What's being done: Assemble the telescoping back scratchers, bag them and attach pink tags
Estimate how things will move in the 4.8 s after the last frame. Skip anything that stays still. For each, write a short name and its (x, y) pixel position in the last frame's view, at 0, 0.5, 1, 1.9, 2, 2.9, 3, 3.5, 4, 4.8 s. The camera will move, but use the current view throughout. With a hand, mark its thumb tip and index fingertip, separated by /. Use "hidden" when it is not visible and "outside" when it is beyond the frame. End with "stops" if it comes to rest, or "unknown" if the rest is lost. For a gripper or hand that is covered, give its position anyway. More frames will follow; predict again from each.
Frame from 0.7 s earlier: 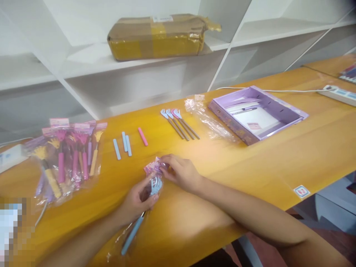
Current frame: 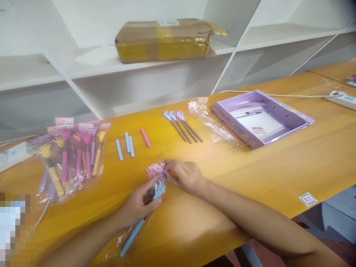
blue telescoping back scratcher: (144, 218) (143, 218) (143, 216) (143, 215) (143, 216) (135, 229) (135, 230) (138, 217) (164, 179) (178, 177)
clear plastic bag: (141, 222) (140, 222) (141, 220) (140, 220) (140, 221) (136, 232) (136, 233) (138, 220) (171, 164) (248, 88)
pink paper tag: (161, 168) (166, 167) (162, 166) (163, 166) (164, 166) (167, 159) (164, 167) (157, 173) stops
left hand: (160, 198)/(161, 174) (159, 196)/(160, 175) (159, 194)/(158, 174) (159, 194)/(159, 173) (160, 194)/(159, 174) (164, 213)/(171, 197) (165, 216)/(172, 199) (159, 200)/(165, 184) (159, 202)/(164, 193) (160, 202)/(164, 201)
right hand: (165, 170)/(166, 171) (166, 170)/(169, 163) (167, 166)/(166, 164) (169, 161)/(167, 158) (171, 158)/(170, 158) (170, 154)/(170, 158) (164, 160)/(166, 163) (161, 176)/(162, 175) (190, 134)/(191, 138) (238, 81)/(228, 89)

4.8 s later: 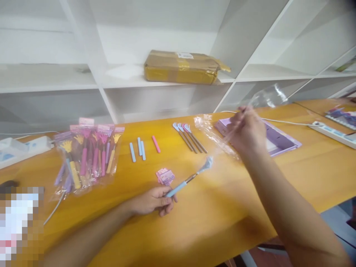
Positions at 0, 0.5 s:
blue telescoping back scratcher: (189, 179) (182, 174)
clear plastic bag: (250, 111) (218, 133)
right hand: (243, 105)/(234, 110) (208, 120)/(212, 120)

